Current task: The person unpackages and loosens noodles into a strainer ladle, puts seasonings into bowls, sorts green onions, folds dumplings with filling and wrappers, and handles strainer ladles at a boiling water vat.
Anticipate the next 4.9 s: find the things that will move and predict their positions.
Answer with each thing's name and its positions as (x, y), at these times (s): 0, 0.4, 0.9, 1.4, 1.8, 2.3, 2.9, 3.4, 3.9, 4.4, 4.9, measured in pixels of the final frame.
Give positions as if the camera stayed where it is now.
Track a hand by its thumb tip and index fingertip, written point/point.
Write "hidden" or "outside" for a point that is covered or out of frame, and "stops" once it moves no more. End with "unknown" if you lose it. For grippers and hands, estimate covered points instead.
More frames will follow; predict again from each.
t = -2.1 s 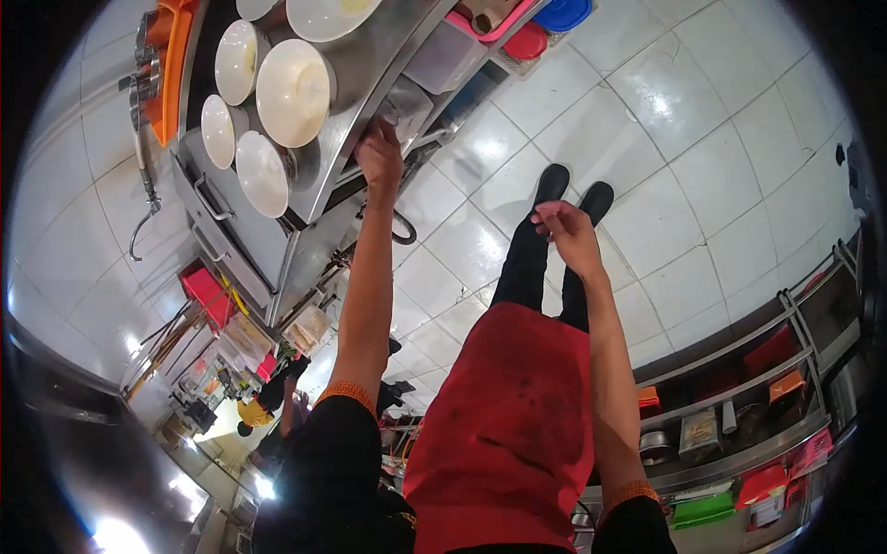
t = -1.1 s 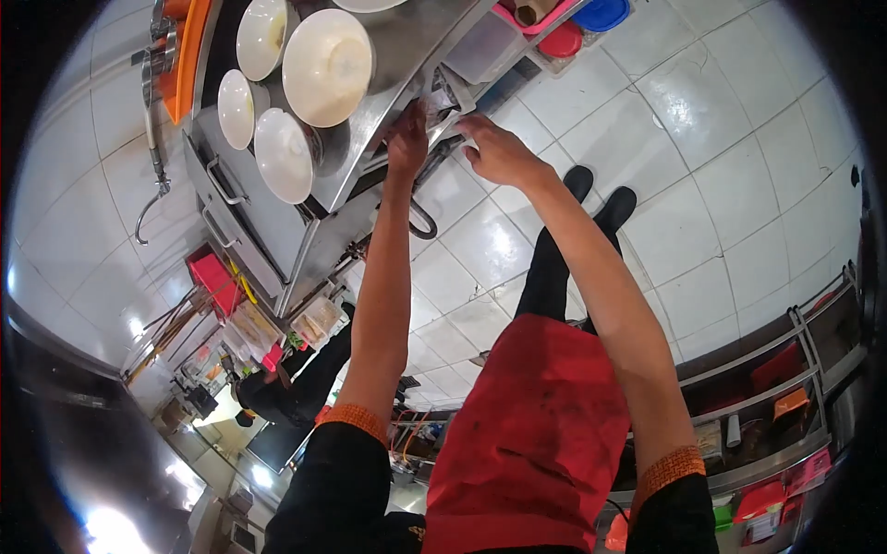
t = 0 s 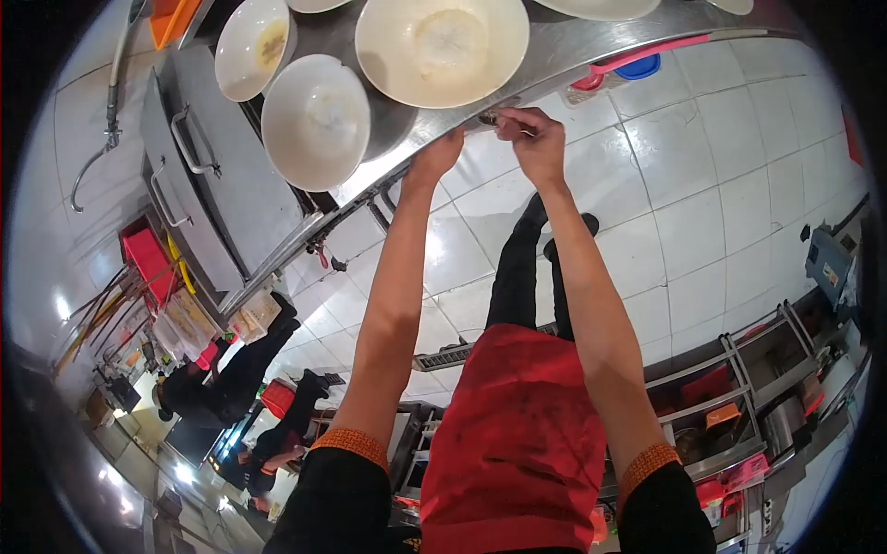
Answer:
small sachet of dark sauce: (491, 119) (567, 170) (677, 363) (831, 407) hidden hidden hidden hidden hidden hidden hidden
left hand: (460, 123)/(461, 100) (506, 149)/(498, 111) (674, 373)/(682, 354) (829, 406)/(831, 386) unknown
right hand: (505, 123)/(500, 110) (589, 188)/(585, 176) (702, 368)/(701, 359) unknown

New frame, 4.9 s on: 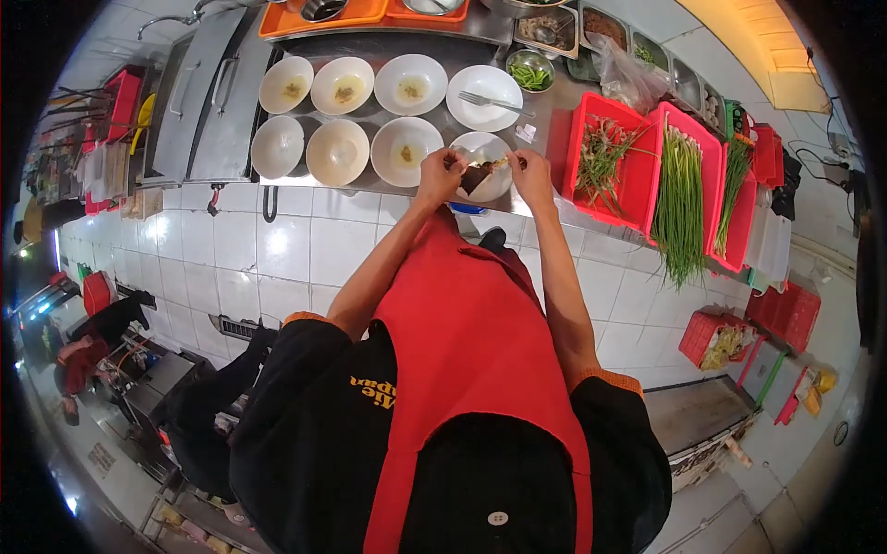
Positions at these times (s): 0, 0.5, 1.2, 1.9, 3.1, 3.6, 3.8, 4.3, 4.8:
small sachet of dark sauce: (477, 175) (478, 169) (484, 170) (480, 170) (477, 169) (475, 170) (477, 171) (478, 166) (499, 158)
left hand: (465, 162)/(460, 161) (470, 155)/(464, 152) (481, 172)/(486, 170) (479, 160)/(483, 158) (475, 159)/(476, 159) (474, 158)/(474, 157) (476, 161)/(478, 159) (469, 160)/(466, 142) (425, 151)/(421, 141)
right hand: (510, 156)/(512, 158) (487, 184)/(491, 171) (491, 175)/(490, 166) (493, 164)/(490, 156) (485, 166)/(483, 160) (489, 163)/(484, 157) (491, 165)/(487, 157) (488, 164)/(487, 159) (501, 171)/(499, 174)

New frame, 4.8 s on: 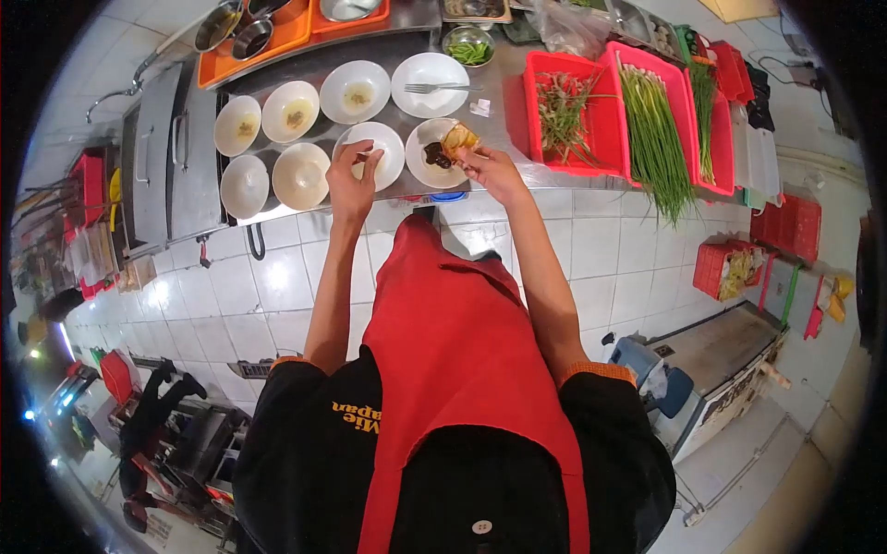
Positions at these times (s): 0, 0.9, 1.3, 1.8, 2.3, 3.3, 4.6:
small sachet of dark sauce: (459, 140) (647, 373) (633, 411) (661, 421) (671, 400) hidden hidden
left hand: (379, 152)/(372, 143) (532, 263)/(525, 259) (546, 272)/(538, 266) (689, 327)/(685, 325) (645, 308)/(643, 306) (627, 356)/(620, 360) (633, 289)/(628, 293)
right hand: (461, 152)/(461, 155) (652, 392)/(652, 387) (637, 416)/(637, 412) (664, 424)/(664, 420) (665, 422)/(661, 414) (675, 350)/(674, 351) (786, 199)/(780, 189)

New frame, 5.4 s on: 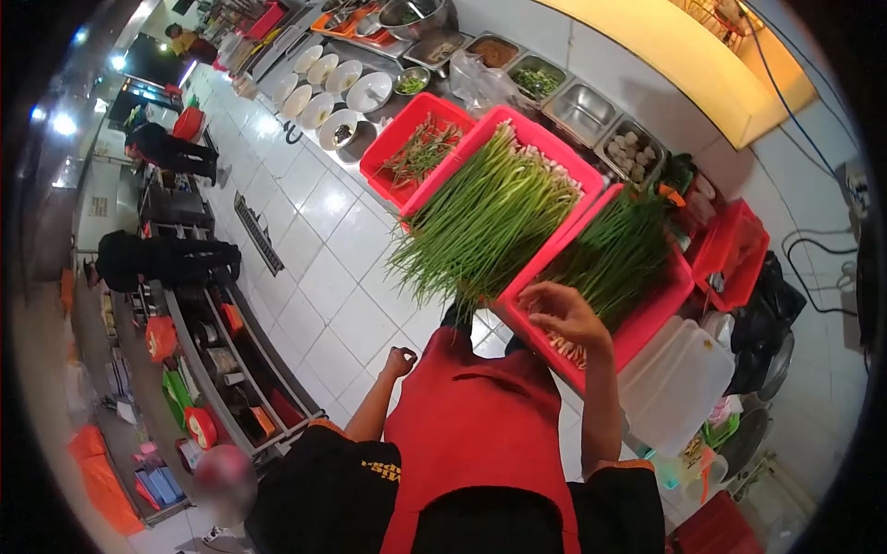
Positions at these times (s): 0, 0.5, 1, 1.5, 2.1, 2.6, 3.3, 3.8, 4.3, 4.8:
dark green cloth: hidden (420, 68) (410, 67) (400, 66) (309, 148) (296, 189) (298, 182) (316, 198) (310, 207) (306, 203)
left hand: (417, 357)/(416, 355) (357, 138)/(354, 131) (456, 87)/(459, 81) (398, 67)/(397, 68) (316, 160)/(317, 147) (290, 180)/(307, 183) (297, 181)/(313, 170) (305, 198)/(324, 195) (294, 207)/(309, 211) (290, 192)/(305, 197)
right hand: (530, 319)/(523, 297) (484, 248)/(491, 229) (459, 233)/(470, 217) (440, 205)/(450, 191) (340, 141)/(350, 134) (299, 179)/(301, 180) (289, 203)/(295, 173) (300, 230)/(304, 201) (308, 213)/(307, 222) (324, 213)/(331, 215)

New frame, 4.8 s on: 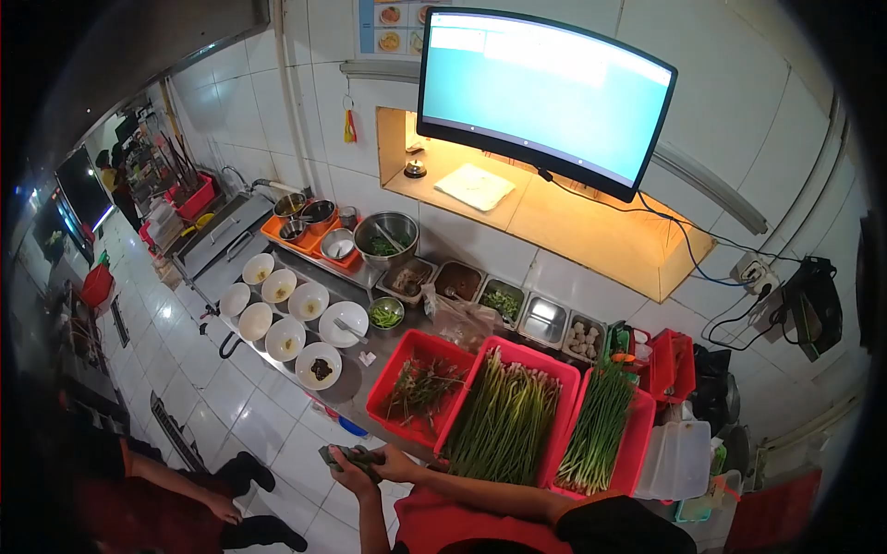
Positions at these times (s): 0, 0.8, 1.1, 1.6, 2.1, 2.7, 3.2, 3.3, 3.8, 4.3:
dark green cloth: (355, 460) (344, 476) (382, 482) (371, 486) (339, 481) (379, 360) (386, 364) (382, 369) (370, 377) (367, 377)
left hand: (329, 449)/(345, 452) (321, 462)/(330, 463) (368, 465)/(375, 464) (355, 470)/(368, 475) (315, 464)/(325, 468) (381, 357)/(370, 347) (383, 371)/(382, 352) (379, 374)/(377, 355) (369, 384)/(360, 366) (389, 505)/(384, 504)
right hand: (362, 465)/(363, 464) (412, 487)/(404, 475) (396, 489)/(389, 476) (382, 503)/(379, 477) (393, 491)/(379, 476) (427, 473)/(419, 463) (431, 477)/(424, 467) (432, 477)/(424, 468) (423, 479)/(414, 469) (409, 484)/(398, 474)

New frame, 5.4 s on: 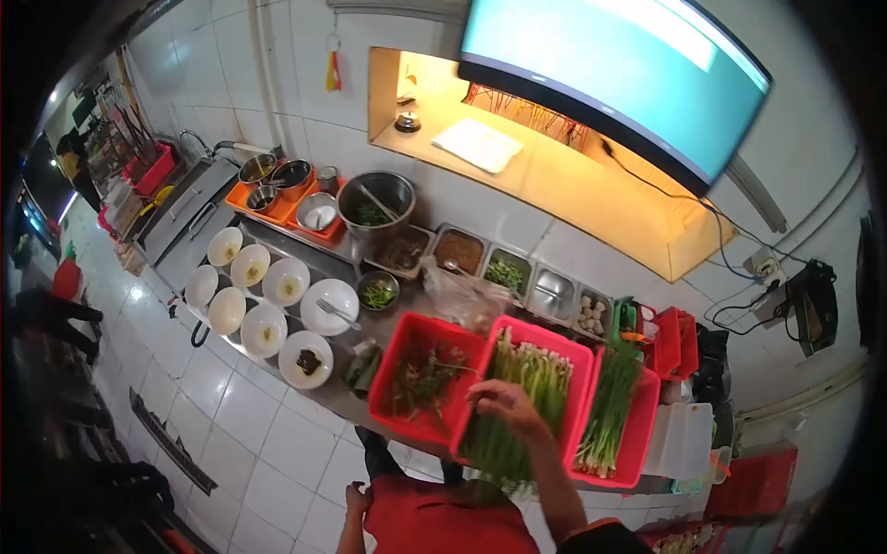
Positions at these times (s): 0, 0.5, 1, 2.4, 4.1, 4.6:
left hand: (371, 487)/(364, 483) (309, 479)/(311, 481) (325, 472)/(328, 473) (298, 491)/(294, 494) unknown
right hand: (483, 405)/(473, 391) (393, 209)/(384, 186) (401, 155)/(407, 152) (461, 267)/(460, 263) unknown

